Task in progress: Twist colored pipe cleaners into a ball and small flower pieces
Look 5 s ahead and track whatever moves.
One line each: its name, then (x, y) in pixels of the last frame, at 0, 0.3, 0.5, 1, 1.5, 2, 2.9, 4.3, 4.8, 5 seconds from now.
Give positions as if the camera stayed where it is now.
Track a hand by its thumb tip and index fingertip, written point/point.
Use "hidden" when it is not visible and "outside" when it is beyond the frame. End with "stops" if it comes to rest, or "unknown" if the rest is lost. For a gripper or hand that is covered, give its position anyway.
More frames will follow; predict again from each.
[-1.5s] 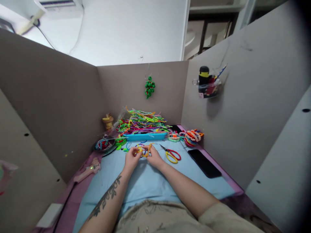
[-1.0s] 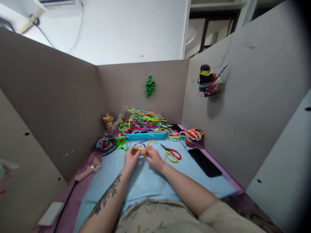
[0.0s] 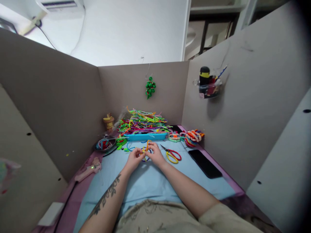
left hand: (146, 154)/(143, 154) (146, 154)/(143, 154) (146, 155)/(143, 154) (143, 153)/(141, 150) (144, 153)/(140, 148) (145, 154)/(140, 148) (146, 155)/(143, 148) (144, 153)/(139, 147) (143, 152)/(138, 146) (142, 151)/(137, 145)
right hand: (146, 152)/(146, 151) (146, 152)/(145, 149) (146, 152)/(146, 150) (147, 149)/(149, 151) (145, 151)/(147, 153) (148, 149)/(147, 150) (153, 148)/(151, 148) (146, 153)/(145, 152) (147, 151)/(146, 153) (144, 155)/(143, 157)

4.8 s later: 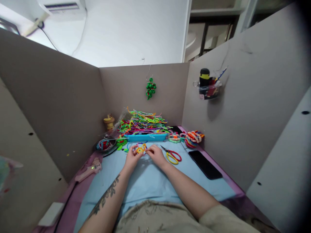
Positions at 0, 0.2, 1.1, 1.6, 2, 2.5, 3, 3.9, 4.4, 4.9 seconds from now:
left hand: (143, 152)/(138, 147) (142, 151)/(137, 146) (145, 154)/(140, 148) (146, 156)/(141, 150) (146, 156)/(141, 150) (146, 156)/(142, 151) (144, 153)/(139, 149) (139, 150)/(137, 149) (142, 153)/(139, 150) (146, 155)/(144, 151)
right hand: (147, 152)/(146, 153) (144, 156)/(143, 157) (147, 151)/(147, 152) (147, 151)/(146, 152) (147, 151)/(145, 152) (146, 153)/(146, 154) (149, 149)/(146, 149) (142, 164)/(138, 164) (146, 152)/(145, 150) (147, 151)/(147, 152)

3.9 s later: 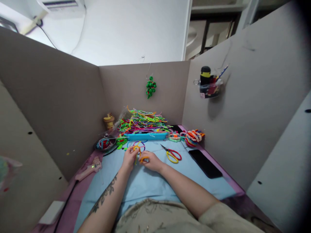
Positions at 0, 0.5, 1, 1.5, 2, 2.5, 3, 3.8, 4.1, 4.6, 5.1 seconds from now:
yellow, orange and purple pipe cleaner flower piece: (138, 150) (140, 150) (144, 152) (145, 153) (144, 149) (139, 148) (140, 149) (141, 149) stops
left hand: (139, 149)/(137, 148) (142, 152)/(139, 149) (146, 154)/(144, 150) (146, 157)/(146, 152) (145, 153)/(142, 148) stops
right hand: (141, 163)/(138, 163) (146, 151)/(145, 149) (147, 150)/(147, 151) (146, 151)/(147, 154) (148, 147)/(147, 150) (151, 146)/(150, 147) (150, 147)/(150, 149) (151, 148)/(146, 147) (151, 147)/(148, 144) (147, 153)/(146, 150) (143, 154)/(145, 146)

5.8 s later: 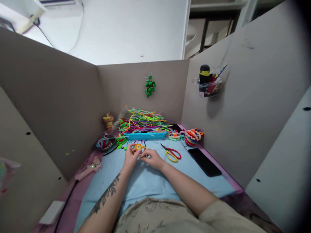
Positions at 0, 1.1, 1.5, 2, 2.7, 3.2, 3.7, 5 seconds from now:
yellow, orange and purple pipe cleaner flower piece: (138, 148) (142, 148) (142, 149) (143, 149) (143, 150) (144, 150) (141, 149) (144, 153)
left hand: (141, 149)/(136, 145) (143, 150)/(141, 148) (143, 151)/(141, 148) (144, 151)/(141, 148) (144, 152)/(142, 148) (145, 153)/(143, 150) (142, 150)/(140, 148) (148, 156)/(145, 152)
right hand: (142, 159)/(141, 159) (147, 149)/(148, 150) (147, 149)/(147, 149) (147, 149)/(147, 149) (147, 150)/(146, 150) (147, 151)/(147, 152) (147, 151)/(144, 148) (147, 149)/(147, 151)

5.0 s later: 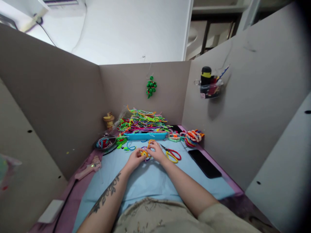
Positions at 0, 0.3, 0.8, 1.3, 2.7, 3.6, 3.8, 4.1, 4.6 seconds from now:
yellow, orange and purple pipe cleaner flower piece: (144, 153) (144, 153) (145, 149) (139, 147) (139, 148) (142, 150) (144, 152) (143, 151) (141, 149)
left hand: (148, 156)/(145, 152) (147, 155)/(144, 149) (146, 153)/(142, 147) (142, 150)/(137, 145) (142, 150)/(138, 143) (145, 153)/(141, 145) (147, 155)/(144, 146) (145, 153)/(142, 145) (144, 151)/(140, 144)
right hand: (147, 150)/(147, 151) (147, 151)/(148, 153) (148, 147)/(149, 150) (149, 145)/(150, 148) (151, 146)/(150, 144) (151, 147)/(150, 146) (149, 148)/(149, 147) (147, 151)/(148, 152) (144, 158)/(143, 149)

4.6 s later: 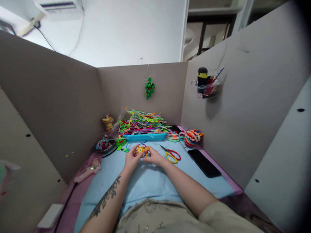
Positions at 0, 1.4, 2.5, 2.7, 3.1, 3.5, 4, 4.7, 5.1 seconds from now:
right hand: (144, 160)/(143, 150) (146, 151)/(147, 153) (146, 150)/(146, 151) (147, 151)/(147, 152) (147, 150)/(146, 152) (145, 151)/(145, 154) (146, 151)/(146, 154) (149, 148)/(148, 150) (144, 151)/(146, 152)

